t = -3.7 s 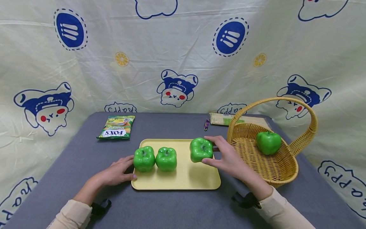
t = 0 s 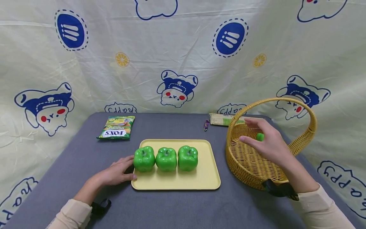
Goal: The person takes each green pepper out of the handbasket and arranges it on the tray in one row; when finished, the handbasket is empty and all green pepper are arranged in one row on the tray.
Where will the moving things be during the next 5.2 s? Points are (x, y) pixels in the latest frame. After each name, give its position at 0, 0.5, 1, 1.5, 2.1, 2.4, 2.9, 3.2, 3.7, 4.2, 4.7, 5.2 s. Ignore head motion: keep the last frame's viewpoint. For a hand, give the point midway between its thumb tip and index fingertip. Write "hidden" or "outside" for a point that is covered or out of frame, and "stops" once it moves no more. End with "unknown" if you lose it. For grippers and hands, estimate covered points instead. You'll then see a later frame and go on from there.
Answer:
green bell pepper: (265, 141) (265, 141) (265, 141) (265, 141) (265, 141) (267, 143) (266, 143) (265, 143) (264, 143) (263, 136) (259, 130) (255, 132)
right hand: (247, 128) (262, 123) (270, 120) (270, 120) (269, 126) (269, 130) (270, 134) (269, 134) (268, 134) (267, 129) (264, 123) (261, 127)

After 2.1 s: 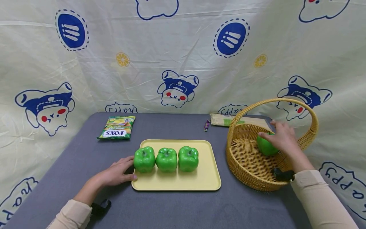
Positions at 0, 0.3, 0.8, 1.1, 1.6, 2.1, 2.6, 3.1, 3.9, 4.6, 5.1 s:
green bell pepper: (268, 144) (268, 144) (267, 144) (266, 144) (265, 144) (264, 137) (260, 130) (256, 133) (237, 145) (217, 152) (211, 156)
right hand: (270, 127) (270, 130) (271, 134) (270, 135) (269, 135) (268, 130) (265, 124) (262, 127) (243, 142) (224, 149) (218, 152)

